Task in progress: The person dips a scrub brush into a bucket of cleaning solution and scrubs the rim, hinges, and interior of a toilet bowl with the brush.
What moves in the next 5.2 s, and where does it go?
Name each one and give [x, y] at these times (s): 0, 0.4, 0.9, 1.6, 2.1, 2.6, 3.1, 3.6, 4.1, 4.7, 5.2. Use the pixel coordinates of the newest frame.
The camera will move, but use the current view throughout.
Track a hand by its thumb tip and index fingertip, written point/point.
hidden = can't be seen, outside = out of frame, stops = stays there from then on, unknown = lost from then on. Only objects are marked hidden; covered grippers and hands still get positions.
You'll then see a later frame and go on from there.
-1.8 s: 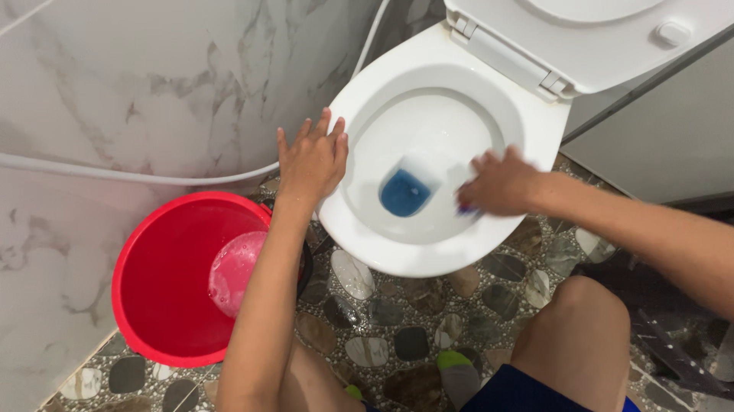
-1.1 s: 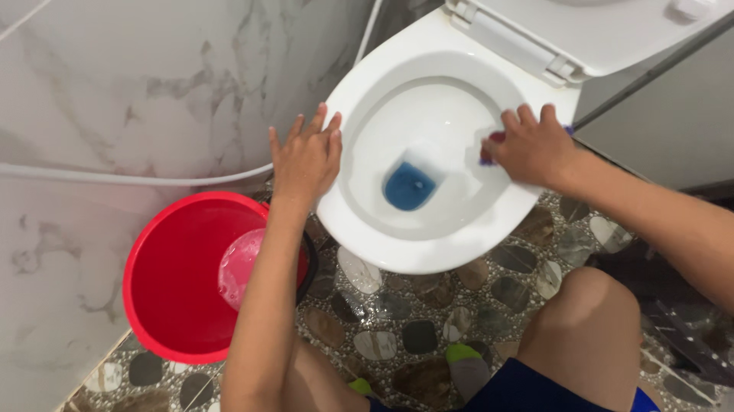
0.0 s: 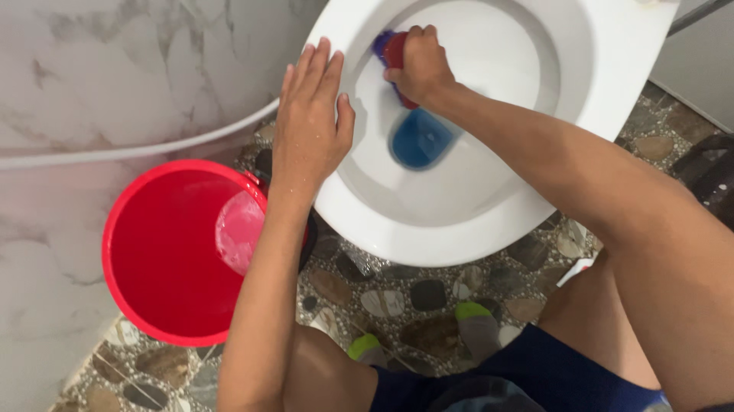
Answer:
red scrub brush with blue bristles: [400, 66] [395, 54] [355, 154] [374, 102] [364, 148] [416, 16] [369, 72] [526, 77] [509, 56] [516, 61] [516, 100]
left hand: [338, 95]/[335, 50] [338, 97]/[338, 51] [334, 95]/[336, 50] [337, 95]/[338, 46] [336, 97]/[333, 45] [342, 98]/[339, 45] [343, 96]/[338, 42] [341, 97]/[337, 38] stops
right hand: [386, 80]/[413, 44] [385, 80]/[392, 40] [364, 175]/[347, 142] [364, 110]/[376, 84] [358, 157]/[362, 134] [403, 54]/[428, 12] [385, 77]/[379, 52] [497, 94]/[496, 60] [491, 77]/[484, 57] [491, 63]/[489, 42] [475, 121]/[485, 112]

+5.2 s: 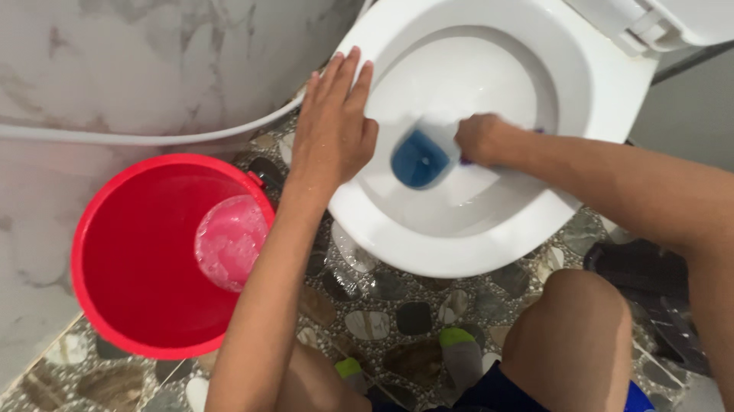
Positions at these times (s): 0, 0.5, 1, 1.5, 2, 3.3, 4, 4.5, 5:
red scrub brush with blue bristles: [501, 147] [498, 142] [481, 190] [465, 200] [439, 216] [430, 213] [368, 179] [405, 211] [409, 229]
right hand: [465, 161]/[474, 154] [486, 157]/[481, 146] [469, 206]/[468, 183] [456, 213]/[456, 192] [437, 229]/[436, 206] [430, 225]/[426, 213] [365, 189]/[360, 168] [389, 217]/[403, 217] [414, 242]/[407, 227]

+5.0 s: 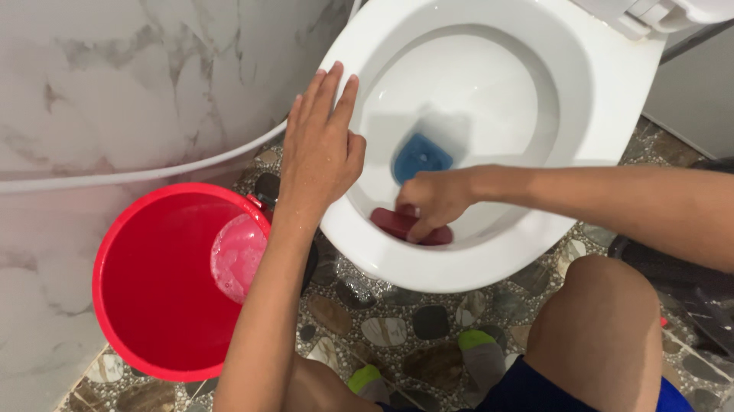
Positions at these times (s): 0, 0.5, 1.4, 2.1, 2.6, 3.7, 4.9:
red scrub brush with blue bristles: [411, 228] [370, 114] [431, 56] [416, 53] [396, 215] [511, 145] [496, 179]
right hand: [416, 242]/[410, 225] [369, 137]/[369, 108] [423, 81]/[445, 68] [407, 80]/[429, 56] [410, 230]/[380, 214] [479, 166]/[486, 155] [485, 195]/[487, 174]

